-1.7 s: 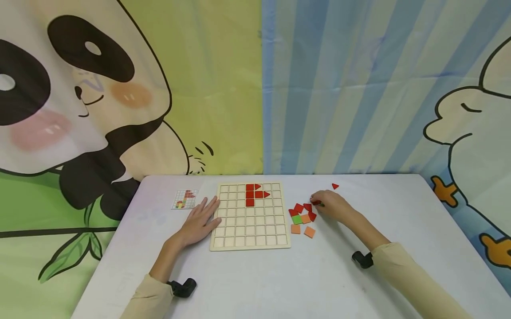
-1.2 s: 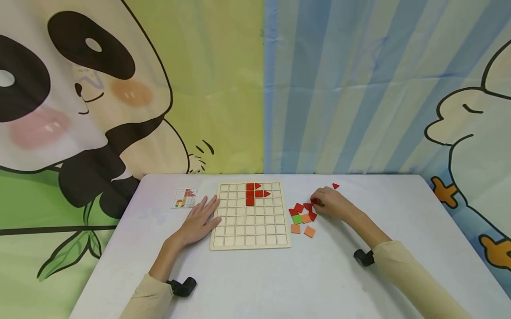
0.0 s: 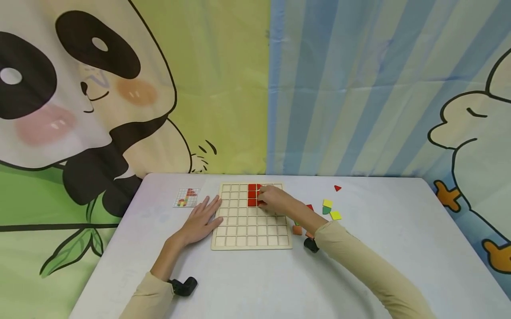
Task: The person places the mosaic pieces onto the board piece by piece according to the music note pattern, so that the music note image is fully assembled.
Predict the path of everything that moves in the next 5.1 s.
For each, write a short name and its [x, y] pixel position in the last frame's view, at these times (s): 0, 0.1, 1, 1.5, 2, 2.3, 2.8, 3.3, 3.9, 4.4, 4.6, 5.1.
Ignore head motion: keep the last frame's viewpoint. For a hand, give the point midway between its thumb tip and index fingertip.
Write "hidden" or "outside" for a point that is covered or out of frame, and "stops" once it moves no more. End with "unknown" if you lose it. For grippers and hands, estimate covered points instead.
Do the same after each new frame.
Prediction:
red square tile: [301, 209] [301, 209] [301, 209] [301, 209] [299, 208] [299, 207] [287, 200] [270, 202] stops
right hand: [257, 207] [258, 208] [291, 242] [301, 231] [296, 210] [295, 209] [282, 205] [267, 208] [270, 210] [303, 230] [310, 236] [327, 212]

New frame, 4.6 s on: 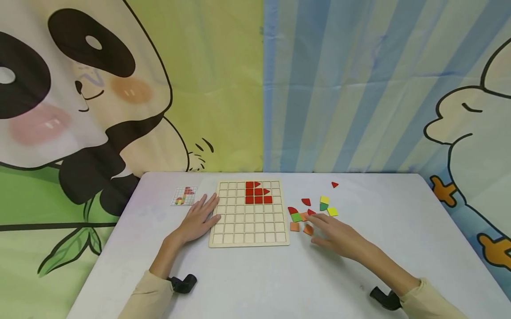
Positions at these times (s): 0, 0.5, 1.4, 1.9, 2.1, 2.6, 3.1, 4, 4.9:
red triangle tile: [335, 184] [335, 184] [322, 183] [286, 195] [282, 198] [276, 198] stops
right hand: [307, 232] [324, 209] [315, 187] [280, 201] [276, 204] [271, 204] [273, 202] [305, 197] [310, 212]

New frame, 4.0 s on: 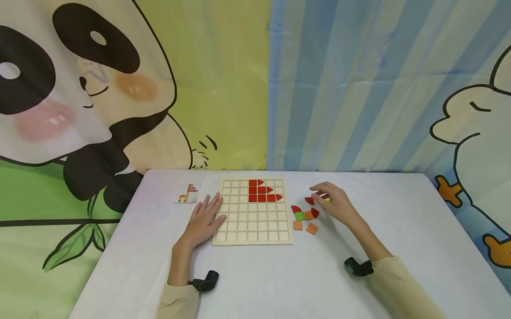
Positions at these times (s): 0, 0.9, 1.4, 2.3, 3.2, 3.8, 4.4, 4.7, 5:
orange square tile: [308, 215] [308, 215] [308, 216] [309, 213] [255, 209] stops
right hand: [309, 196] [313, 211] [308, 221] [304, 218] [252, 213] [250, 213] [261, 217] [290, 225] [299, 226]

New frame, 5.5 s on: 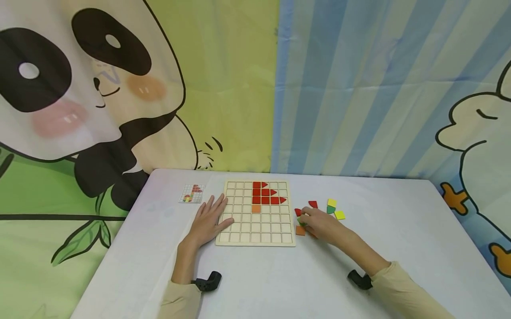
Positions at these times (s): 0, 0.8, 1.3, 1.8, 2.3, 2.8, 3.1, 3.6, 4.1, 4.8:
light green square tile: [302, 220] [305, 221] [264, 220] [257, 219] stops
orange square tile: [315, 232] [315, 232] [315, 232] [315, 232] [315, 232] [315, 232] [315, 232] [315, 232] [315, 234] [288, 229]
right hand: [301, 230] [300, 226] [262, 224] [255, 225] [253, 224] [264, 230] [299, 234] [314, 239] [311, 242] [284, 231]

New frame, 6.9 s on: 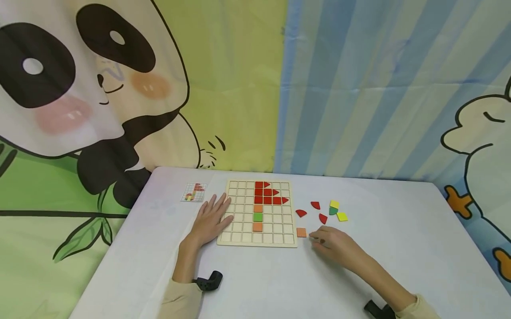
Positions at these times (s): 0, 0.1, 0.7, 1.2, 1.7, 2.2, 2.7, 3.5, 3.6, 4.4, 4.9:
red quarter-circle tile: [323, 219] [323, 219] [322, 218] [320, 223] [318, 225] [318, 227] [318, 227] [258, 237] stops
right hand: [309, 244] [313, 244] [321, 226] [320, 225] [314, 228] [314, 233] [314, 234] [253, 244] [253, 244] [264, 247] [283, 234]

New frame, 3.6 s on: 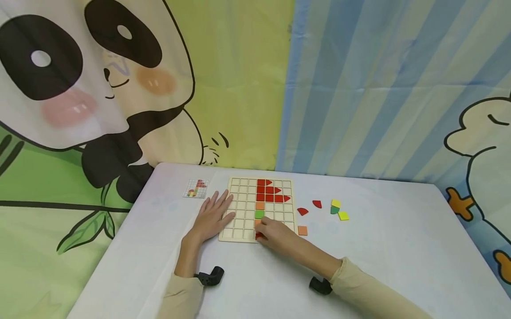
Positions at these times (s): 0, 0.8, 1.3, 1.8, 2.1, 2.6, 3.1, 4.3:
right hand: [255, 241] [265, 244] [285, 232] [289, 199] [285, 198] [283, 200] [283, 202] [345, 224]

